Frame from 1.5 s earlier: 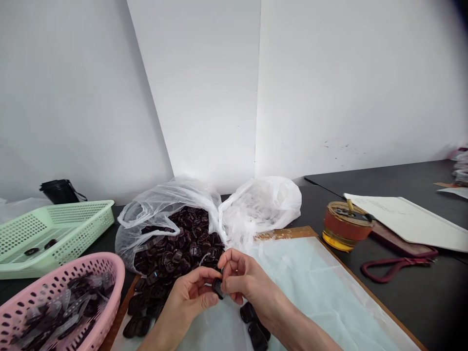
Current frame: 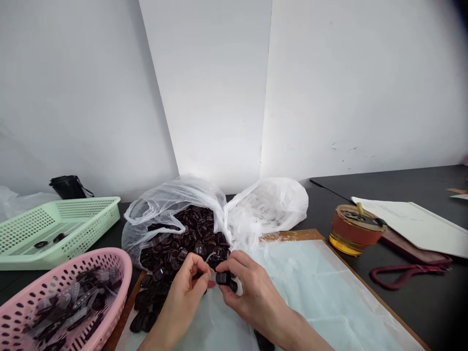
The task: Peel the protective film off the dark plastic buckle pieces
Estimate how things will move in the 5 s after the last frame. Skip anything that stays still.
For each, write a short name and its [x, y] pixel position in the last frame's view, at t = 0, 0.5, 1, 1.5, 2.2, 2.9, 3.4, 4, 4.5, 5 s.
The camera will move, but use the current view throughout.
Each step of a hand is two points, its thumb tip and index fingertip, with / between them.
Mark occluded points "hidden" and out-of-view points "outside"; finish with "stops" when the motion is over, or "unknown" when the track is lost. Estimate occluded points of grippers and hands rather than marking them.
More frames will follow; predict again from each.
dark plastic buckle with clear strip: [223, 278] [222, 281] [222, 281] [220, 287] hidden hidden hidden hidden hidden hidden
clear plastic film strip: hidden hidden hidden hidden hidden [238, 251] [237, 257] [232, 260] [233, 254] [228, 250]
left hand: [211, 271]/[208, 276] [210, 272]/[214, 272] [211, 267]/[206, 282] [222, 280]/[216, 283] [107, 246]/[120, 235] [185, 273]/[198, 260] [176, 251]/[184, 248] [178, 314]/[177, 277] [228, 325]/[213, 264] [221, 267]/[216, 244]
right hand: [228, 288]/[214, 276] [228, 289]/[215, 278] [227, 288]/[215, 280] [218, 295]/[208, 283] [264, 268]/[259, 268] [242, 246]/[249, 253] [240, 254]/[239, 246] [235, 260]/[238, 261] [235, 253]/[228, 254] [237, 251]/[238, 238]

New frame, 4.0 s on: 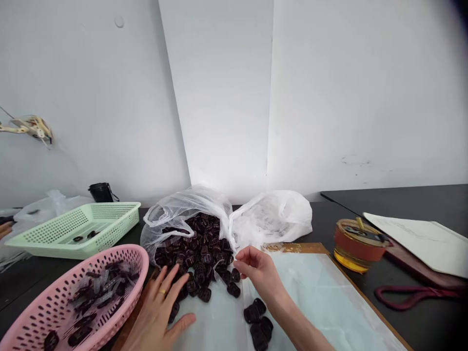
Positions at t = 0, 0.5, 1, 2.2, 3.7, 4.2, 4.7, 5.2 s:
clear plastic film strip: [232, 261] [233, 258] [229, 252] [214, 275] [217, 265] stops
left hand: [184, 306]/[185, 275] [228, 325]/[217, 267] [223, 268]/[220, 248] [217, 274]/[215, 276] [206, 270]/[217, 262] [206, 263]/[219, 260] stops
right hand: [235, 262]/[238, 263] [236, 256]/[229, 257] [236, 252]/[239, 243] [211, 276]/[216, 280] [221, 266]/[221, 271] [220, 264]/[218, 272] stops

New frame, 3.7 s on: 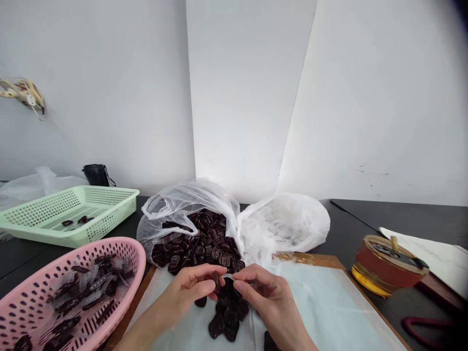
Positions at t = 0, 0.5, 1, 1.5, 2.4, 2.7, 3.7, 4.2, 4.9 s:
dark plastic buckle: [215, 283] [217, 284] [220, 283] [221, 282] [223, 281] [225, 283] [227, 286] [227, 286] [225, 276]
clear plastic film strip: [228, 276] [229, 277] [229, 277] [229, 279] [226, 280] hidden hidden [230, 298] [238, 278]
left hand: [215, 281]/[228, 272] [215, 272]/[230, 269] [218, 274]/[231, 270] [220, 274]/[231, 269] [218, 274]/[229, 270] [222, 278]/[234, 274] [223, 281]/[232, 282] [225, 284]/[233, 280] [223, 277]/[227, 269]
right hand: [235, 279]/[233, 284] [235, 278]/[231, 287] [235, 278]/[230, 284] [234, 279]/[228, 285] [238, 286]/[224, 285] [239, 284]/[230, 293] [239, 283]/[240, 297] [228, 286]/[238, 299] [240, 270]/[244, 285]

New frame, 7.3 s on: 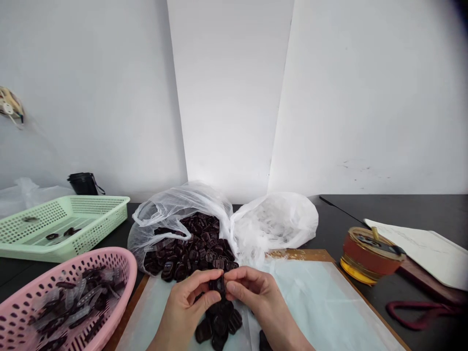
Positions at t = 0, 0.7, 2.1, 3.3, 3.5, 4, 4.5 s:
dark plastic buckle: [219, 286] [222, 297] hidden outside outside [223, 288] [219, 291]
left hand: [220, 292]/[223, 273] [223, 304]/[231, 288] [209, 284]/[218, 291] [220, 311]/[218, 305] outside [230, 286]/[229, 280] [220, 286]/[222, 279]
right hand: [226, 282]/[225, 280] [228, 296]/[229, 281] [219, 289]/[220, 284] [234, 293]/[221, 292] [234, 292]/[221, 293] [229, 286]/[225, 277] [222, 294]/[224, 285]

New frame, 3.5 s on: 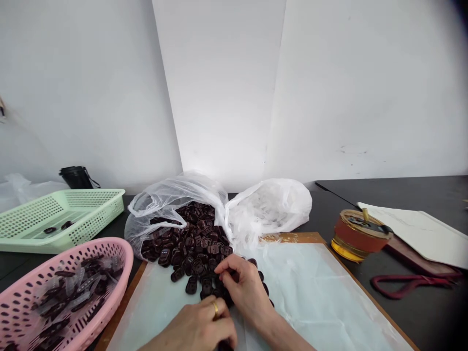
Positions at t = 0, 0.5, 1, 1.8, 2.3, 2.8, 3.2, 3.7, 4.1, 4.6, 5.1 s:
dark plastic buckle: [224, 346] [215, 270] [211, 273] [211, 269] [215, 271] [214, 273] [211, 268] [215, 268] stops
clear plastic film strip: hidden hidden hidden hidden [217, 292] [217, 292] [214, 270] hidden hidden hidden hidden
left hand: outside [221, 268]/[221, 263] [212, 268]/[215, 262] [216, 273]/[217, 261] [215, 271]/[221, 258] [214, 270]/[221, 258] [216, 269]/[218, 257] [218, 271]/[218, 259] [221, 275]/[222, 261] [222, 278]/[220, 261] [216, 270]/[219, 258]
right hand: [227, 273]/[215, 275] [220, 268]/[217, 260] [214, 275]/[217, 268] [218, 273]/[214, 279] [224, 269]/[224, 273] [220, 255]/[223, 263] [215, 262]/[216, 268] [216, 261]/[224, 257] [220, 260]/[228, 254] [219, 262]/[227, 261] [219, 263]/[224, 263]

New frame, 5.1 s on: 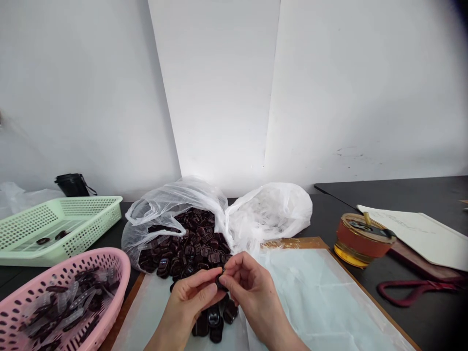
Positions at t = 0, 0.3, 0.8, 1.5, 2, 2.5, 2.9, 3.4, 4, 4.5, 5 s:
dark plastic buckle: [220, 281] [220, 281] [218, 286] [220, 287] [220, 289] [218, 291] [209, 279] hidden hidden hidden hidden
clear plastic film strip: hidden hidden hidden [209, 283] [209, 286] [204, 280] [201, 277] hidden hidden hidden hidden
clear plastic film strip: hidden hidden hidden hidden hidden hidden hidden hidden [235, 272] [227, 259] [216, 278]
left hand: [219, 282]/[221, 269] [220, 280]/[223, 267] [221, 281]/[221, 277] [203, 276]/[195, 278] [204, 276]/[205, 274] [214, 275]/[207, 292] [197, 262]/[195, 273] [131, 246]/[128, 238] [216, 288]/[217, 285] [212, 289]/[218, 275] [204, 264]/[211, 265]
right hand: [221, 274]/[226, 273] [226, 277]/[225, 281] [222, 284]/[217, 281] [223, 293]/[217, 284] [225, 295]/[218, 287] [221, 293]/[216, 289] [222, 286]/[221, 273] [288, 271]/[266, 266] [233, 268]/[230, 272] [226, 268]/[233, 265] [216, 274]/[218, 281]

